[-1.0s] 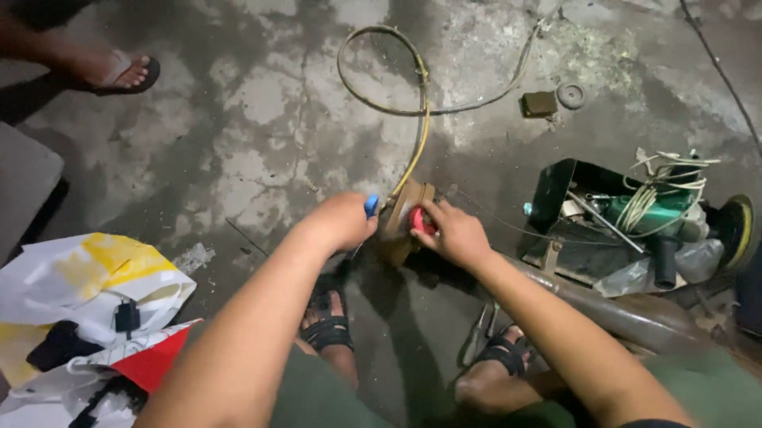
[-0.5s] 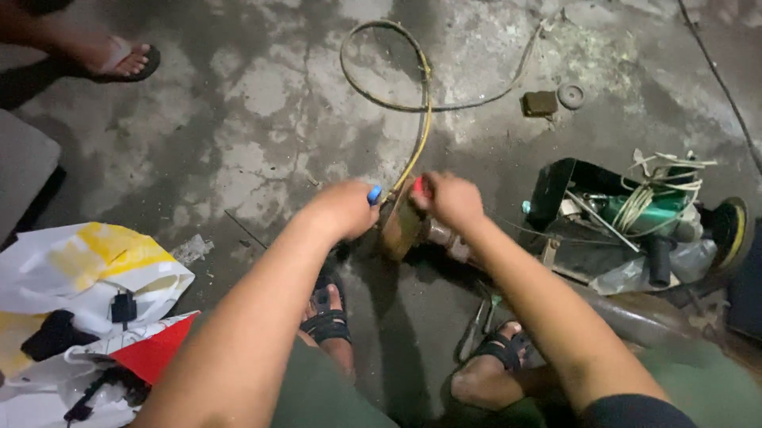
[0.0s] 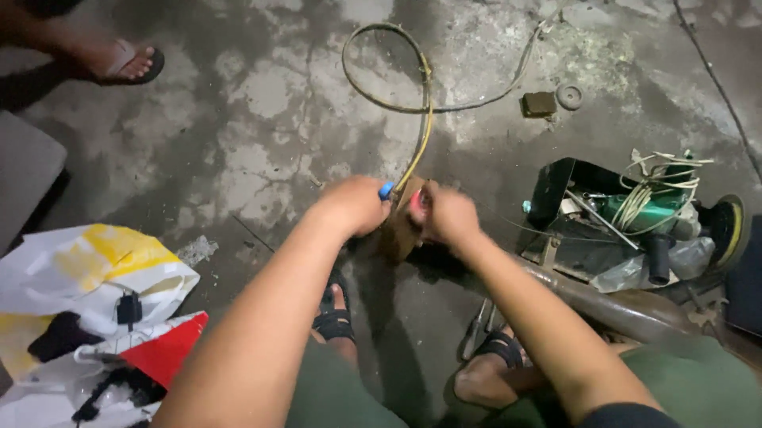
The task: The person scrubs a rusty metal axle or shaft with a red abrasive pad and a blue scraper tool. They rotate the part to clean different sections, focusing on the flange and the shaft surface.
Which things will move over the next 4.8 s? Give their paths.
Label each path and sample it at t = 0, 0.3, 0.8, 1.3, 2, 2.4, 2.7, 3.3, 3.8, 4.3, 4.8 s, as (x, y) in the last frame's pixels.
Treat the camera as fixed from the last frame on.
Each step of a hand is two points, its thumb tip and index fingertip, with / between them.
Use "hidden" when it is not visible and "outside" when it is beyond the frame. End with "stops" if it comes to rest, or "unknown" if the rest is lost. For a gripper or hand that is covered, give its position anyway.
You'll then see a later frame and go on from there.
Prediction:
red scrubbing brush: (419, 202) (428, 191) (443, 184) (430, 183) (439, 176) (448, 192) (453, 196) (444, 171) (425, 180) (417, 201) (410, 207)
blue-handled scraper tool: (386, 190) (385, 193) (399, 188) (392, 186) (386, 171) (376, 164) (379, 163) (381, 165) (380, 162) (365, 169) (367, 176)
rusty metal axle with flange: (530, 276) (527, 274) (532, 274) (538, 265) (541, 258) (541, 257) (548, 258) (543, 257) (535, 255) (547, 264) (546, 273)
left hand: (389, 206)/(380, 199) (389, 204)/(379, 201) (405, 199)/(396, 191) (399, 192)/(390, 201) (394, 179)/(386, 175) (388, 171)/(384, 165) (390, 172)/(388, 168) (395, 172)/(395, 169) (392, 168)/(390, 165) (376, 177)/(371, 173) (376, 186)/(373, 181)
right hand: (414, 217)/(426, 195) (425, 201)/(443, 192) (432, 185)/(449, 184) (421, 191)/(435, 178) (427, 177)/(446, 180) (445, 174)/(450, 186) (454, 174)/(458, 183) (433, 166)/(445, 172) (416, 187)/(433, 180) (410, 210)/(426, 198) (405, 212)/(419, 193)

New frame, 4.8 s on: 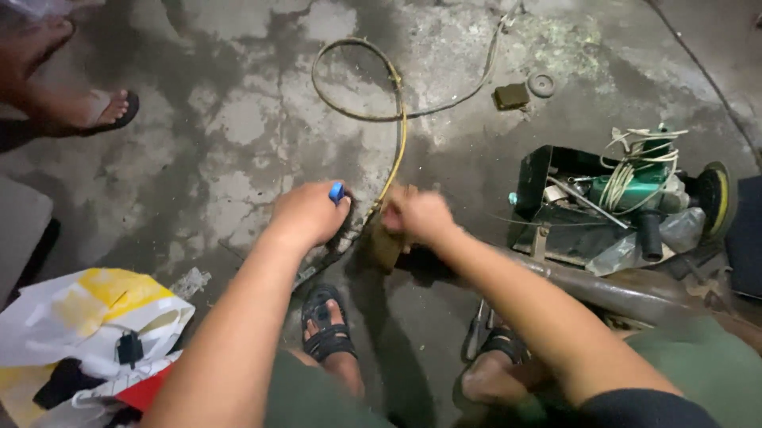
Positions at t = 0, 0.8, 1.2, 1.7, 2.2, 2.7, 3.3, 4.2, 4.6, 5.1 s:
red scrubbing brush: (391, 215) (402, 205) (405, 210) (413, 185) (395, 226) (389, 244) (382, 264) (389, 192) (378, 206) (375, 223)
blue-handled scraper tool: (336, 191) (338, 190) (338, 192) (354, 193) (352, 188) (341, 191) (344, 188) (337, 176) stops
rusty metal axle with flange: (524, 266) (523, 270) (519, 271) (511, 269) (512, 268) (502, 270) stops
left hand: (345, 200)/(344, 196) (345, 200)/(341, 200) (345, 201)/(340, 198) (363, 201)/(356, 197) (359, 194)/(353, 196) (348, 201)/(343, 195) (351, 199)/(344, 184) (338, 186)/(338, 189) (341, 190)/(341, 188) (337, 189)/(336, 181)
right hand: (386, 220)/(398, 200) (399, 208)/(411, 200) (405, 210)/(414, 201) (401, 191)/(423, 182) (390, 241)/(406, 233) (382, 279)/(386, 279) (391, 255)/(382, 245) (381, 204)/(399, 181) (371, 219)/(386, 194) (375, 222)/(380, 209)

